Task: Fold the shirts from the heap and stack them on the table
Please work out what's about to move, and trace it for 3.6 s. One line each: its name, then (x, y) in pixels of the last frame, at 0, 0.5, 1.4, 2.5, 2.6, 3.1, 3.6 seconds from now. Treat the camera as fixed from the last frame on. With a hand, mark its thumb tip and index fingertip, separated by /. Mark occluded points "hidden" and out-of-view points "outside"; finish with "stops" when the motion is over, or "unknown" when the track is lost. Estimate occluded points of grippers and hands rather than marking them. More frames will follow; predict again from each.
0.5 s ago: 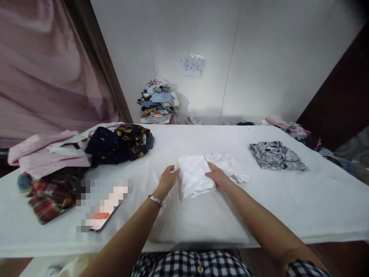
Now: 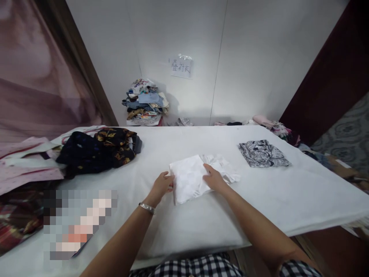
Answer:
white shirt: (199, 175) (199, 177) (190, 183) (197, 146) (196, 141) (189, 187) (191, 188)
left hand: (173, 176)/(169, 173) (177, 177)/(173, 169) (167, 176)/(159, 168) (184, 138)/(180, 123) (182, 138)/(178, 122) (170, 203)/(170, 183) (183, 180)/(180, 179)
right hand: (206, 177)/(203, 165) (206, 178)/(203, 169) (210, 186)/(209, 180) (214, 154)/(215, 155) (215, 152)/(216, 152) (213, 205)/(208, 196) (206, 186)/(208, 174)

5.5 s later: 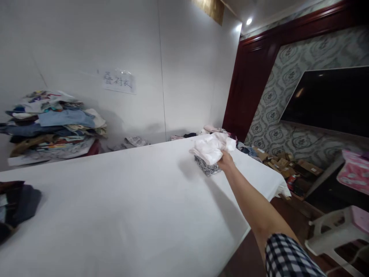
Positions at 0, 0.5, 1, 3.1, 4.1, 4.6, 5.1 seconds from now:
white shirt: (212, 148) (213, 153) (215, 159) stops
pink polka-dot shirt: hidden hidden hidden outside (95, 272) (100, 268) outside

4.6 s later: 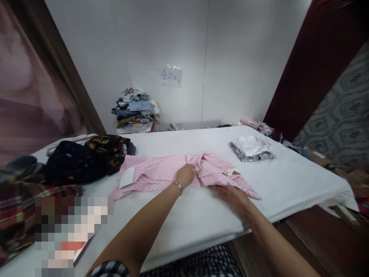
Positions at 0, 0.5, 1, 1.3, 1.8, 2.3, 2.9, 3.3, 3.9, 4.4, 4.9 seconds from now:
pink polka-dot shirt: (184, 172) (186, 161) (186, 162) (182, 160) (180, 162) (180, 168) (189, 167) (176, 178) (177, 177) (167, 179) (167, 181)
left hand: (195, 172)/(195, 170) (162, 119)/(161, 122) (183, 119)/(179, 114) (186, 177)/(187, 168) (194, 183)/(196, 184) (230, 209)/(232, 204) (157, 184)/(162, 185) (134, 217)/(143, 211) (138, 220)/(141, 212) stops
right hand: (225, 181)/(216, 181) (229, 190)/(230, 197) (227, 170)/(224, 162) (224, 175)/(221, 170) (230, 164)/(226, 164) (221, 185)/(218, 182) (248, 166)/(249, 162) (233, 192)/(235, 179) unknown

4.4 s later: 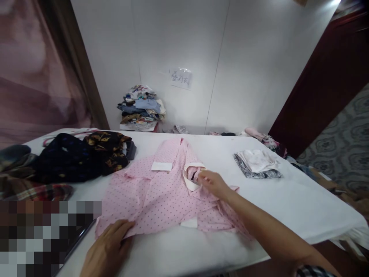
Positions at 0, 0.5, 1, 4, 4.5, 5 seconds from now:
pink polka-dot shirt: (167, 192) (166, 192) (175, 193) (172, 174) (178, 175) (180, 188)
right hand: (199, 182)/(197, 182) (198, 177)/(198, 165) (235, 152)/(233, 149) (234, 167)/(236, 165) (253, 171)/(252, 167) (245, 178)/(245, 172)

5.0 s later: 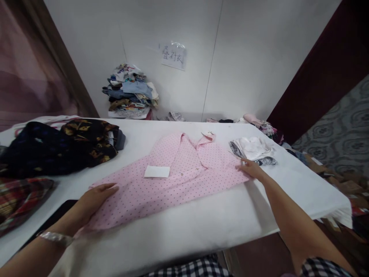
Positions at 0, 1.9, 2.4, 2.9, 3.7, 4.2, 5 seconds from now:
pink polka-dot shirt: (172, 178) (167, 175) (167, 172) (168, 178) (170, 182) (175, 181) (169, 178)
left hand: (113, 183)/(114, 185) (142, 202)/(142, 183) (155, 186)/(155, 173) (181, 189)/(188, 195) (133, 200)/(130, 202) (129, 231)/(131, 230) (103, 194)/(102, 182)
right hand: (239, 167)/(240, 161) (207, 134)/(208, 135) (200, 138)/(199, 142) (230, 172)/(225, 163) (236, 165)/(237, 160) (235, 170)/(237, 160) (240, 169)/(243, 163)

